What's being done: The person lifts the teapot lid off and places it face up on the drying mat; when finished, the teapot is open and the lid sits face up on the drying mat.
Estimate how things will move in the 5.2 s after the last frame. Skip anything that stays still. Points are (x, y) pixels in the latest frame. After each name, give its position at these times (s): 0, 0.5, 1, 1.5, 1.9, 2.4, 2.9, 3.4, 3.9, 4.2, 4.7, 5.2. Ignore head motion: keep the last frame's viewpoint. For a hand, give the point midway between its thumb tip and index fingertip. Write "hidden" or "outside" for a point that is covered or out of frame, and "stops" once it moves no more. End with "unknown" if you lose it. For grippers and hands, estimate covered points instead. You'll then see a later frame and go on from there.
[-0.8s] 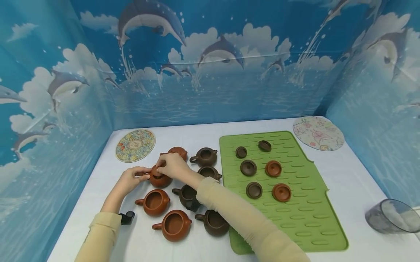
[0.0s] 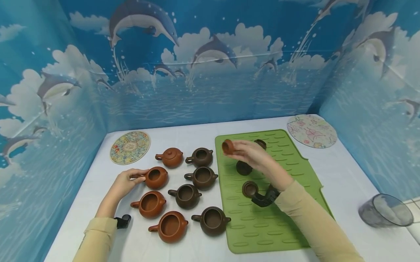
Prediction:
reddish-brown clay teapot lid: (228, 147) (276, 136) (283, 142) (278, 143) stops
reddish-brown clay teapot lid: (171, 154) (171, 154) (171, 154) (171, 154) (171, 154) (171, 154) (171, 154) (171, 154) (170, 154) (169, 153) (180, 149) (252, 150)
left hand: (153, 175) (153, 175) (153, 175) (153, 175) (153, 175) (152, 169) (162, 153) (169, 153) stops
right hand: (236, 144) (286, 130) (293, 136) (288, 138) (287, 138) (280, 129) (213, 137) (179, 148) (174, 153) (174, 154) (187, 147) (260, 148)

